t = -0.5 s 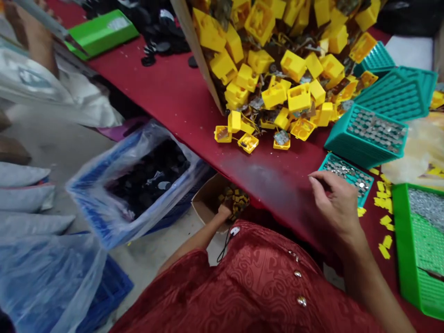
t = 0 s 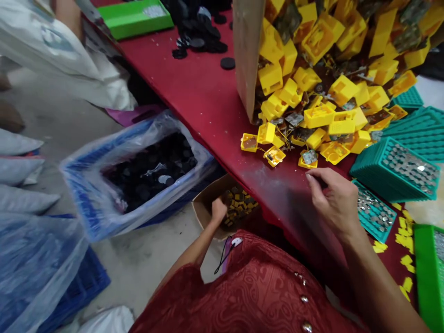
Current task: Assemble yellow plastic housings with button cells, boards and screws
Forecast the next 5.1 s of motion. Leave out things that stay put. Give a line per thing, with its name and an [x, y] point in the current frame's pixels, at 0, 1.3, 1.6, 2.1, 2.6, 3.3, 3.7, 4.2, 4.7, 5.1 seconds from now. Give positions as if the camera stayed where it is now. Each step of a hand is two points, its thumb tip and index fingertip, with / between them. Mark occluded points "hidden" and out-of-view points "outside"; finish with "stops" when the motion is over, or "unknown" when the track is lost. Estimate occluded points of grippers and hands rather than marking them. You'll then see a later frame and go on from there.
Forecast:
yellow plastic housing: [308, 160] [341, 178] [347, 200] [297, 201] [301, 203] [309, 207] [308, 209] [316, 217] [327, 228] [328, 226]
small grey wired circuit board: [309, 156] hidden hidden [315, 194] [318, 196] [334, 208] [330, 207] [331, 208] [345, 217] [355, 219]
right hand: [307, 176]/[302, 177] [346, 186]/[360, 180] [351, 218]/[365, 205] [357, 225]/[351, 216] [331, 199]/[325, 197] [376, 214]/[367, 212] [345, 217]/[337, 215] [344, 225]/[336, 221] [348, 242]/[340, 237] [348, 240]/[341, 235]

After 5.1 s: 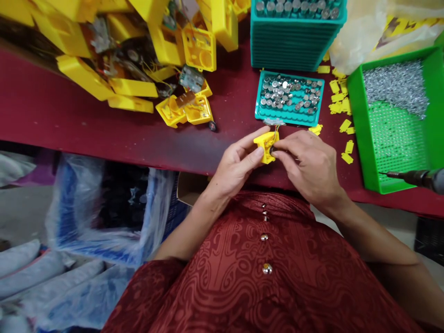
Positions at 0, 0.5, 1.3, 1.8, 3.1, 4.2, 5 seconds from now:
yellow plastic housing: [266, 146] [272, 149] [271, 150] [275, 143] [256, 140] [262, 152] [264, 147]
small grey wired circuit board: [274, 122] [284, 130] [286, 130] [295, 128] [268, 140] [265, 154] [266, 151]
left hand: [270, 147]/[272, 130] [277, 147]/[284, 135] [289, 154]/[276, 135] [283, 147]/[280, 128] [274, 150]/[262, 127] [259, 158]/[271, 132] [272, 165]/[271, 131]
right hand: [275, 150]/[270, 149] [281, 155]/[278, 165] [295, 149]/[287, 137] [298, 143]/[291, 146] [274, 144]/[275, 141] [274, 154]/[267, 154] [276, 150]/[268, 152]

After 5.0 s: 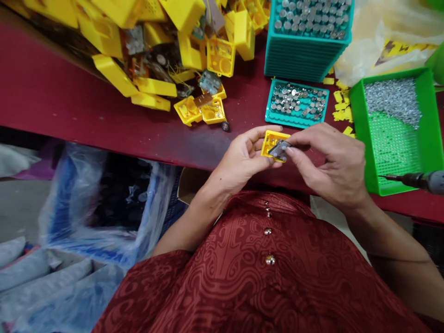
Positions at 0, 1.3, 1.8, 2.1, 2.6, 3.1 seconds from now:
yellow plastic housing: [275, 146] [277, 149] [290, 146] [306, 144] [325, 157] [331, 158]
grey electric screwdriver: [432, 182] [432, 182] [432, 182] [432, 182] outside outside
small grey wired circuit board: [279, 149] [278, 149] [290, 146] [306, 144] [326, 157] [332, 158]
left hand: [282, 163]/[281, 132] [285, 148]/[281, 136] [295, 145]/[292, 134] [315, 144]/[308, 135] [344, 161]/[328, 149] [352, 162]/[332, 150]
right hand: [288, 148]/[280, 150] [287, 144]/[282, 145] [306, 157]/[301, 145] unknown

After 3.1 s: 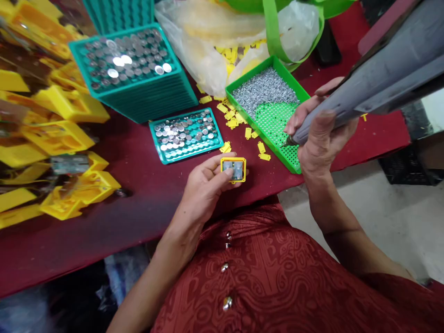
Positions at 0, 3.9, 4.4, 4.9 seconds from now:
yellow plastic housing: [233, 170] [246, 180] [221, 161] [179, 176]
grey electric screwdriver: [371, 85] hidden hidden [254, 199]
small grey wired circuit board: [234, 170] [246, 180] [218, 161] hidden
left hand: [244, 169]/[237, 159] [245, 178]/[248, 183] [214, 161]/[225, 142] [164, 160]/[186, 166]

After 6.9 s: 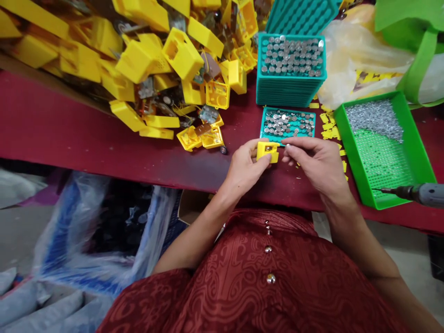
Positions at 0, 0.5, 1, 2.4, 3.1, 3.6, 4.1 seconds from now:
yellow plastic housing: [267, 152] [268, 149] [268, 149] [270, 149] [276, 149] [267, 147] [282, 150]
left hand: [270, 156]/[271, 142] [271, 155]/[272, 139] [273, 155]/[273, 139] [276, 150]/[274, 140] [279, 156]/[280, 141] [277, 152]/[270, 136] [291, 155]/[281, 139]
right hand: [280, 145]/[277, 144] [277, 145]/[277, 143] [270, 148]/[274, 150] [276, 146]/[274, 149] [279, 150]/[285, 153] [287, 144]/[291, 148] [279, 163]/[284, 159]

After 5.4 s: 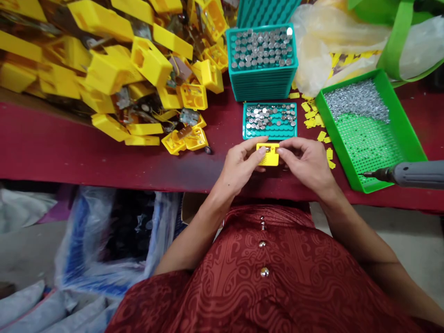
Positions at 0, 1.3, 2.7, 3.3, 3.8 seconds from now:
yellow plastic housing: [268, 154] [263, 146] [271, 156] [270, 150] [270, 155]
small yellow battery cover: hidden [282, 151] [277, 155] [273, 151] [273, 152]
left hand: [270, 150]/[271, 140] [268, 143]/[265, 134] [281, 166]/[277, 147] [282, 160]/[275, 145] [279, 167]/[270, 146]

